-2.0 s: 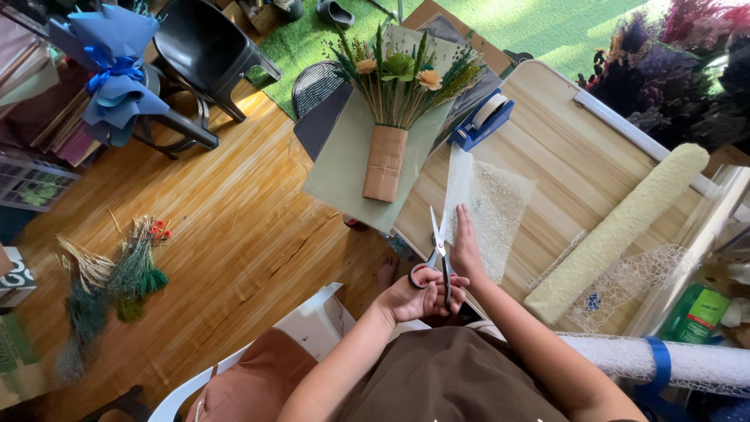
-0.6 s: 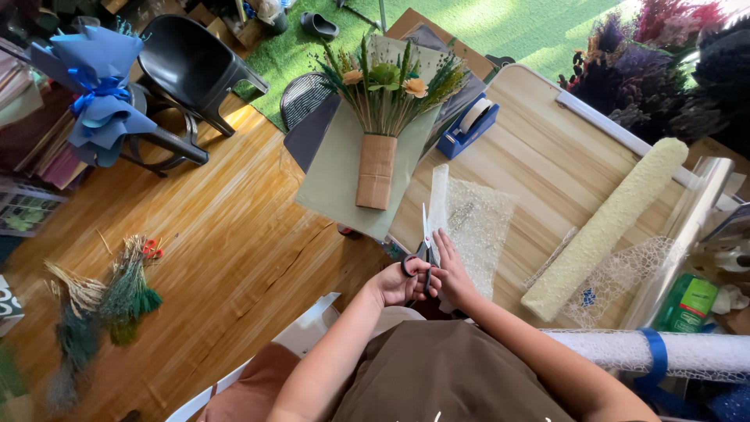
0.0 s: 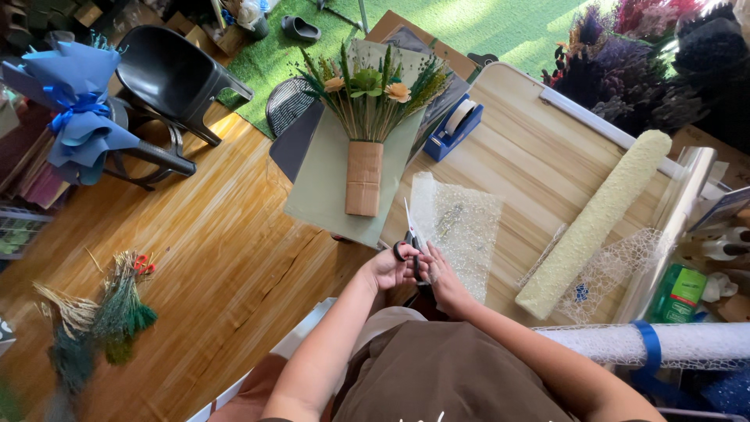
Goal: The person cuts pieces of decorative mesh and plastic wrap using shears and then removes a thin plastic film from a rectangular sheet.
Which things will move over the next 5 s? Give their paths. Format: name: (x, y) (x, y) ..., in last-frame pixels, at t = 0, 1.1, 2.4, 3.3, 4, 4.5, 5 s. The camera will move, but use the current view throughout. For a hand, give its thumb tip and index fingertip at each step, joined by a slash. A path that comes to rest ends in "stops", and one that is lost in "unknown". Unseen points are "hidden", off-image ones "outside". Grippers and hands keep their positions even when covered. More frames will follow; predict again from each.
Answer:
black-handled scissors: (411, 239) (401, 184) (466, 242) hidden (459, 257) stops
cream mesh piece: (457, 232) (450, 231) (529, 238) stops
white mesh roll: (645, 347) (645, 347) (653, 300) (484, 242) (521, 190) (420, 238) (470, 185)
blue satin ribbon: (649, 348) (649, 348) (692, 305) (655, 408) stops
left hand: (424, 255)/(435, 263) (416, 208)/(417, 204) (463, 265)/(445, 259) (456, 256)/(468, 251) (429, 275)/(409, 212) (373, 263)/(375, 223) (413, 222)/(352, 179)
right hand: (429, 275)/(421, 256) (447, 269)/(437, 232) (589, 316)/(582, 274) (442, 326)/(438, 270) (484, 227)/(477, 222) (431, 271)/(419, 230) (461, 229)/(490, 184)

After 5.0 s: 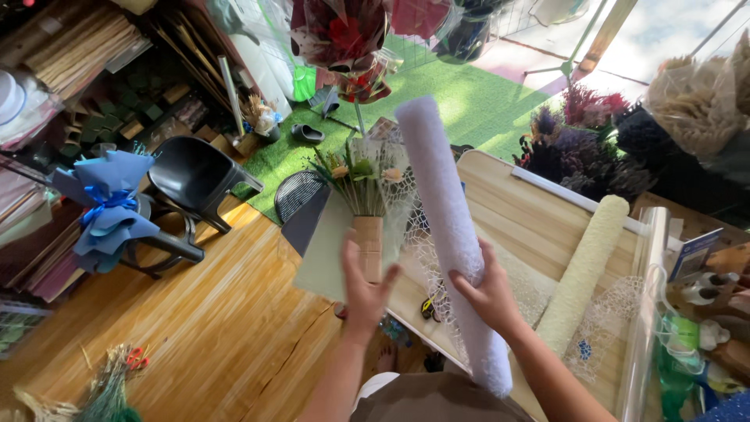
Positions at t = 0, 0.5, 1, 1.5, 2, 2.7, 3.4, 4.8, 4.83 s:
white mesh roll: (454, 240) (399, 233) (391, 240) (426, 225) (452, 224) (455, 234) (481, 228) (490, 223) (489, 222)
left hand: (409, 274)/(356, 242) (436, 291)/(429, 256) (417, 288)/(416, 270) (442, 274)/(424, 244) (431, 273)/(431, 258) (425, 272)/(416, 248) (419, 263)/(431, 245) unknown
right hand: (452, 281)/(472, 241) (420, 291)/(440, 256) (423, 317)/(434, 260) (442, 303)/(457, 253) (451, 299)/(490, 254) (448, 305)/(479, 266) (467, 298)/(500, 264) (467, 298)/(507, 267) (468, 297)/(508, 266)

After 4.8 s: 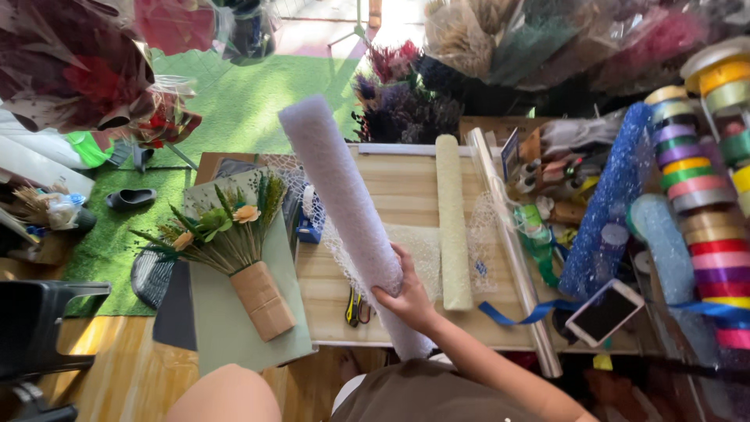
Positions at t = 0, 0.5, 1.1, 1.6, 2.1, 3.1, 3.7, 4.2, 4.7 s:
black-handled scissors: (366, 308) (366, 308) (366, 308) (366, 308) (366, 308) (373, 299) (364, 297) (360, 312) (312, 339)
white mesh roll: (355, 223) (356, 218) (353, 214) (366, 212) (390, 232) (398, 226) (404, 216) (397, 201) (406, 199)
right hand: (373, 300)/(392, 251) (374, 298)/(394, 250) (365, 291)/(382, 241) (382, 267)/(388, 227) (392, 256)/(399, 236) (410, 246)/(401, 248) (415, 241)/(407, 242) (420, 231)/(403, 230) (438, 228)/(394, 228)

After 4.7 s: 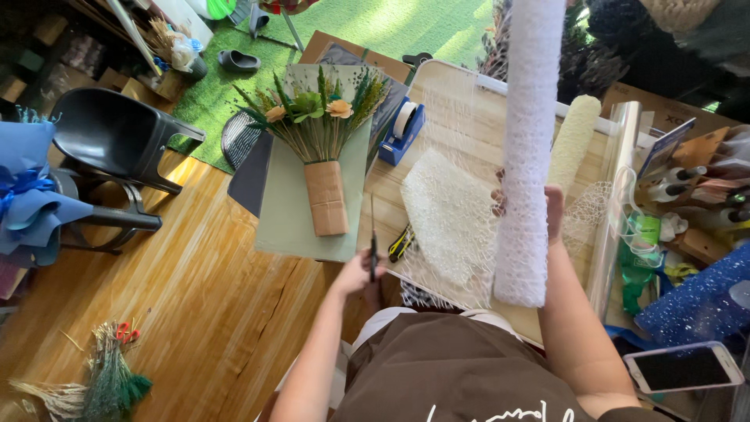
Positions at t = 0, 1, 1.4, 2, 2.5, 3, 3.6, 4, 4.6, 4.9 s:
black-handled scissors: (373, 249) (376, 201) (366, 199) (357, 185) (371, 183) (371, 209) (370, 183) (395, 319) (434, 336) (447, 338)
white mesh roll: (527, 147) (489, 196) (490, 194) (498, 193) (490, 194) (504, 195) (502, 196) (500, 194) (505, 191) (508, 193)
left hand: (393, 275)/(387, 259) (382, 220)/(376, 210) (380, 214)/(370, 211) (373, 204)/(362, 198) (382, 209)/(374, 204) (384, 228)/(369, 222) (369, 212)/(361, 203) (405, 346)/(388, 347) (453, 367)/(436, 375) (466, 362)/(452, 372)
right hand: (550, 193)/(496, 174) (488, 216)/(478, 220) (492, 212)/(479, 214) (502, 216)/(487, 217) (481, 229)/(493, 213) (496, 227)/(485, 226) (493, 231)/(483, 234) (491, 226)/(478, 228) (499, 228)/(487, 232) (507, 229)/(491, 232)

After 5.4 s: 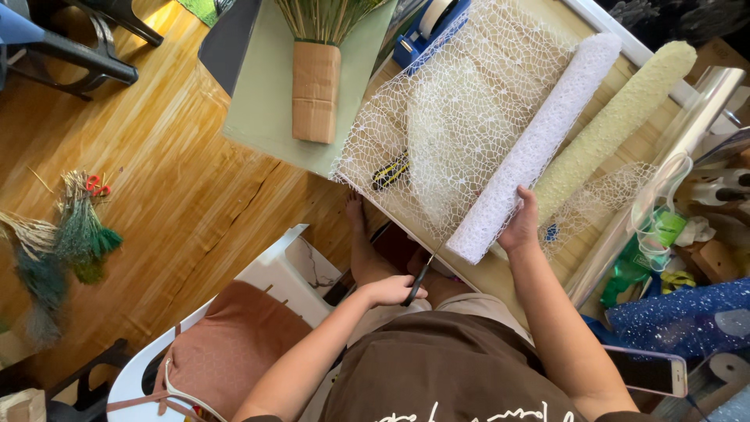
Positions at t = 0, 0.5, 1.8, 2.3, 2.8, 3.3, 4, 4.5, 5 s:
black-handled scissors: (418, 281) (425, 274) (438, 257) (446, 248) (455, 237) (467, 223) (477, 208) (487, 195) (496, 181)
left hand: (432, 303)/(420, 306) (439, 289)/(417, 297) (446, 278)/(431, 286) (456, 268)/(439, 277) (466, 253)/(445, 263) (473, 244)/(451, 255) (488, 228)/(468, 238) (500, 213)/(479, 224) (506, 203)/(487, 212)
right hand: (522, 192)/(502, 184) (527, 194)/(503, 187) (513, 198)/(500, 192) (514, 199)/(499, 193) (515, 201)/(499, 194) (513, 202)/(498, 195) (514, 202)/(495, 194) (521, 204)/(496, 195) (518, 207)/(495, 199)

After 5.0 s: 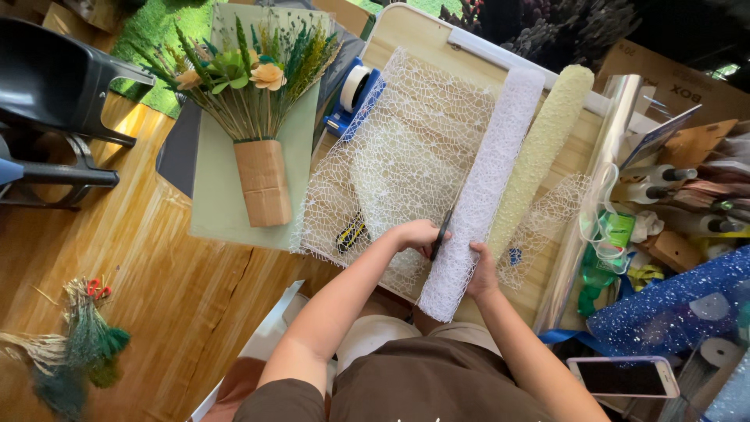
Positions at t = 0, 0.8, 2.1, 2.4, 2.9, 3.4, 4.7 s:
black-handled scissors: (445, 223) (450, 206) (469, 167) (473, 159) (485, 139) (494, 123) (286, 212)
white mesh roll: (482, 193) (485, 198) (488, 200) (488, 201) (490, 203) (488, 209) (558, 203)
left hand: (458, 243)/(445, 253) (462, 224)/(452, 233) (482, 184)/(473, 196) (490, 177)/(481, 185) (503, 155)/(493, 167) (509, 142)/(499, 150) (296, 242)/(277, 224)
right hand: (473, 241)/(453, 235) (477, 242)/(458, 232) (482, 247)/(463, 233) (483, 249)/(465, 234) (484, 249)/(467, 236) (484, 256)/(464, 244) (454, 248)/(473, 226)

